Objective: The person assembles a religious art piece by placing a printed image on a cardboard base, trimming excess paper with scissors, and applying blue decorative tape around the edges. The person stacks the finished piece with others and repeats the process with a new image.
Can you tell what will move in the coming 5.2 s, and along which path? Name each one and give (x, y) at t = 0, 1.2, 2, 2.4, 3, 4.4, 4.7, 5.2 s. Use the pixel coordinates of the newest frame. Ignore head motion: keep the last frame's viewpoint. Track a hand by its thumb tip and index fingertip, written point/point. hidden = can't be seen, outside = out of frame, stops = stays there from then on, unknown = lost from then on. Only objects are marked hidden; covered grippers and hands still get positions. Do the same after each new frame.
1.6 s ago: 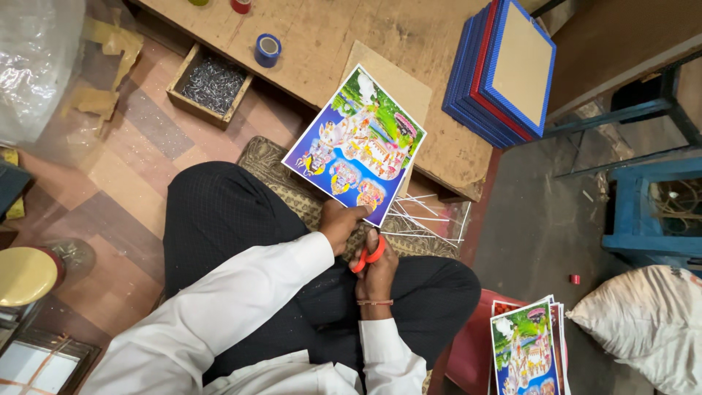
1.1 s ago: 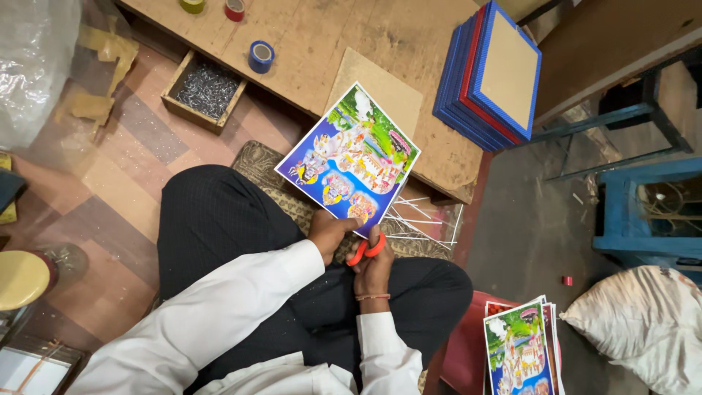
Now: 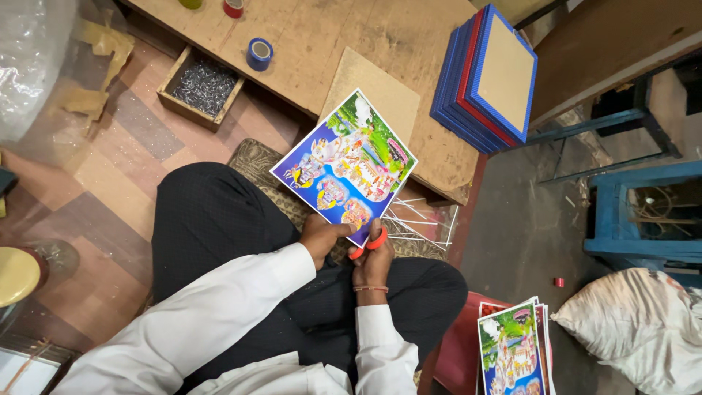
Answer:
colorful religious print: (346, 168) (345, 178) (346, 180) (345, 178) (328, 116) (360, 131) (361, 128) (369, 127)
orange-handled scissors: (373, 236) (387, 222) (390, 221) (393, 219) (331, 237) (325, 234) stops
brown cardboard base: (381, 93) (381, 93) (381, 93) (381, 93) (381, 93) (415, 117) (422, 122) hidden
left hand: (352, 228)/(353, 218) (348, 235)/(350, 224) (346, 237)/(347, 229) (345, 234)/(344, 227) (339, 168)/(339, 171) (340, 129)/(339, 99) (318, 182)/(330, 155) (317, 167)/(329, 148)
right hand: (380, 221)/(367, 229) (391, 211)/(380, 220) (394, 209)/(383, 218) (399, 214)/(386, 219) (328, 237)/(337, 234) (391, 185)/(405, 173) (383, 192)/(396, 179) (373, 200)/(392, 180)

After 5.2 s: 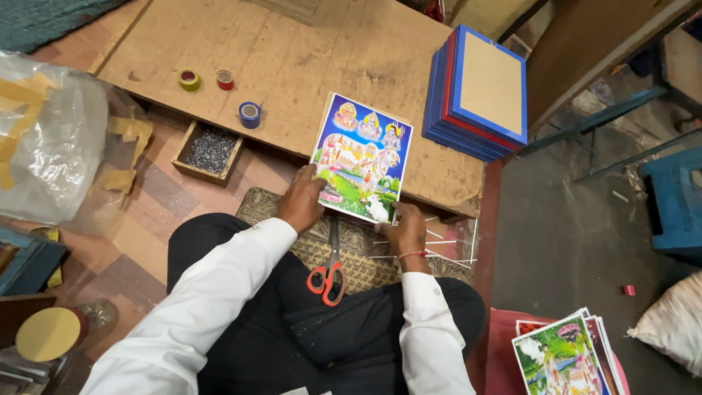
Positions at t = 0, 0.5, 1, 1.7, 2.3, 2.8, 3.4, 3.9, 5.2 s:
left hand: (317, 203)/(325, 184) (318, 202)/(324, 185) (318, 202)/(317, 191) (322, 200)/(307, 192) (300, 280)/(291, 262) (163, 208)/(145, 189) (62, 157)/(24, 153) (41, 153)/(16, 150) (68, 123)/(69, 100)
right hand: (379, 226)/(394, 204) (382, 222)/(395, 204) (382, 220)/(396, 202) (386, 210)/(396, 201) (409, 227)/(414, 219) (375, 250)/(384, 233) (375, 237)/(382, 225) (370, 241)/(377, 229) (367, 245)/(374, 226)

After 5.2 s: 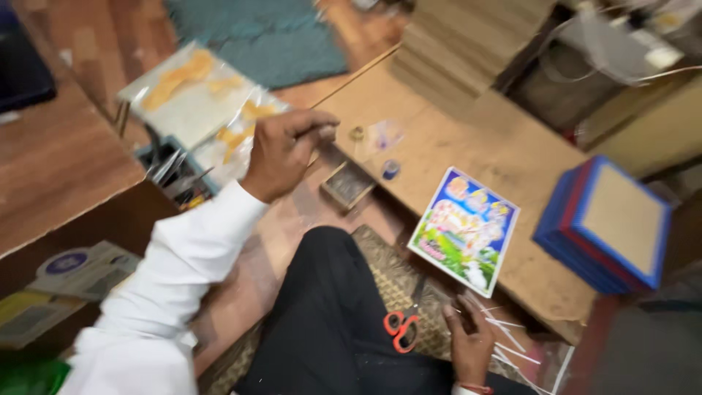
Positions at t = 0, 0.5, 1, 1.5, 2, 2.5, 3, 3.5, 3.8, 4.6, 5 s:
orange-handled scissors: (408, 318) (408, 318) (408, 318) (408, 318) (408, 318) (401, 319) (411, 342) (441, 387) (440, 382) stops
clear plastic sheet: (367, 137) (468, 182) (501, 286) (476, 272) (428, 263) (407, 237) (412, 230) (442, 225) stops
left hand: (322, 133)/(330, 122) (496, 77)/(502, 79) (426, 274)/(425, 267) (429, 322)/(448, 330) (418, 299)/(428, 285) (398, 277)/(406, 261) (404, 272)/(411, 264) (438, 282)/(447, 269) (438, 284)/(445, 268) (433, 287)/(441, 273) (432, 286)/(440, 272)
right hand: (448, 313)/(460, 300) (492, 276)/(486, 238) (505, 321)/(527, 296) (502, 344)/(525, 320) (462, 329)/(460, 318) (389, 318)/(397, 324) (422, 352)/(415, 348) outside/(425, 373) outside/(425, 369) outside/(427, 366) outside/(427, 365)

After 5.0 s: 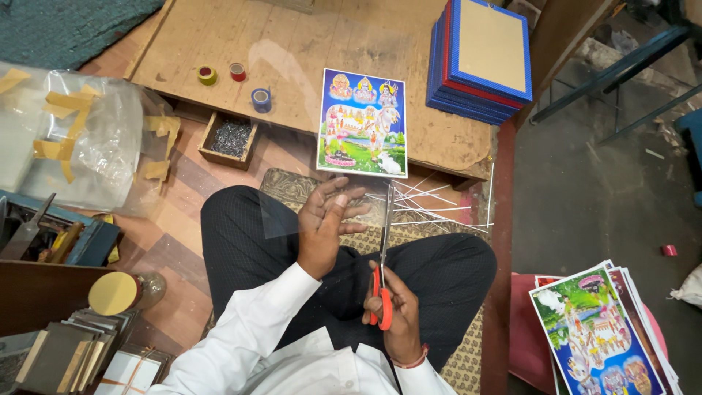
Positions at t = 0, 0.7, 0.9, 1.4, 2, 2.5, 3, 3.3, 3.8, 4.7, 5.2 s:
orange-handled scissors: (383, 269) (383, 269) (383, 269) (383, 269) (380, 268) (387, 260) (388, 256) (387, 256) (392, 242) (397, 235) (397, 235)
clear plastic sheet: (326, 140) (327, 142) (327, 141) (326, 140) (331, 137) (343, 136) (341, 130) (340, 127) (344, 130) (351, 127) (352, 126)
left hand: (341, 198)/(345, 181) (342, 197)/(346, 181) (342, 196)/(347, 181) (343, 195)/(348, 179) (344, 194)/(349, 178) (352, 198)/(359, 182) (353, 192)/(360, 175) (352, 191)/(360, 174) (354, 193)/(362, 178) (357, 197)/(368, 182) (358, 196)/(368, 182)
right hand: (371, 297)/(371, 264) (370, 297)/(372, 266) (371, 297)/(372, 265) (368, 297)/(372, 267) (365, 297)/(373, 267) (373, 287)/(374, 257) (373, 277)/(377, 249) (371, 278)/(377, 250) (375, 268)/(378, 239) (381, 258)/(383, 229) (379, 256)/(386, 228)

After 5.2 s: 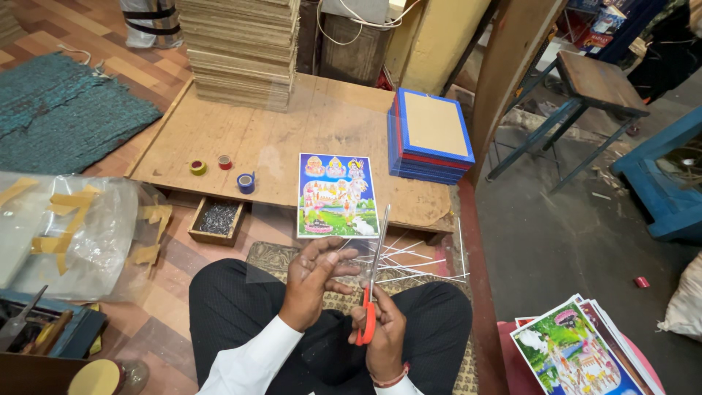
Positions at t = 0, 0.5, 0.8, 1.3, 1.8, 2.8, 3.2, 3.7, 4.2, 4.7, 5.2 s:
orange-handled scissors: (371, 285) (374, 279) (373, 281) (378, 276) (377, 279) (383, 272) (385, 268) (389, 264) (390, 263) stops
clear plastic sheet: (322, 195) (323, 198) (324, 199) (325, 203) (327, 205) (330, 214) (330, 219) (331, 221) (331, 225) (331, 230) (331, 231)
left hand: (332, 254)/(341, 241) (333, 264)/(341, 248) (332, 263)/(340, 249) (333, 271)/(342, 257) (333, 273)/(342, 258) (333, 280)/(344, 264) (331, 283)/(341, 270) (331, 288)/(341, 273) (329, 291)/(340, 276) (328, 297)/(339, 281) (327, 298)/(337, 283)
right hand: (358, 309)/(363, 282) (363, 302)/(366, 278) (360, 302)/(367, 277) (367, 298)/(369, 276) (364, 298)/(370, 277) (371, 289)/(374, 269) (371, 286)/(377, 264) (375, 281)/(378, 262) (376, 279)/(381, 260) (383, 274)/(385, 256) (380, 276)/(387, 256)

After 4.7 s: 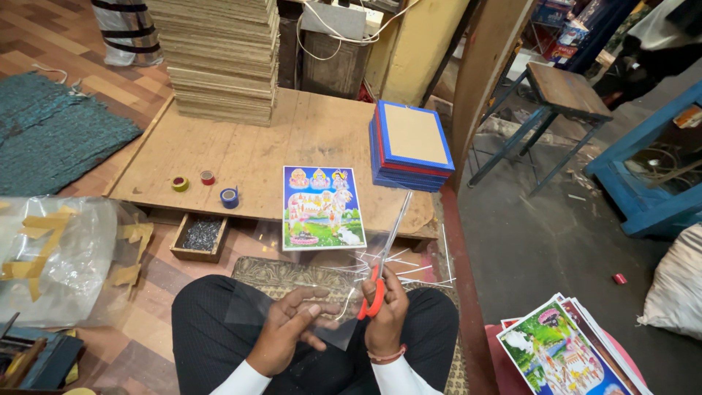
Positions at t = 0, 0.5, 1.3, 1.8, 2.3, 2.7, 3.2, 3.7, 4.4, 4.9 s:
orange-handled scissors: (380, 267) (379, 269) (400, 274) (322, 307) (318, 302) stops
clear plastic sheet: (316, 241) (316, 242) (310, 260) (295, 203) (318, 207) (320, 211) (321, 206) stops
left hand: (315, 308)/(326, 292) (314, 309)/(324, 294) (309, 312)/(319, 297) (297, 261)/(304, 249) (332, 227)/(335, 222) (336, 266)/(334, 261) (296, 256)/(298, 243) (296, 253)/(294, 245) (293, 252)/(289, 246) (291, 250)/(287, 242)
right hand: (369, 283)/(371, 265) (366, 284)/(373, 264) (390, 281)/(389, 269) (323, 313)/(329, 310) (363, 235)/(360, 234) (365, 236)/(365, 235) (356, 252)/(365, 232) (355, 255)/(363, 235) (353, 249)/(360, 235) (356, 248)/(360, 239)

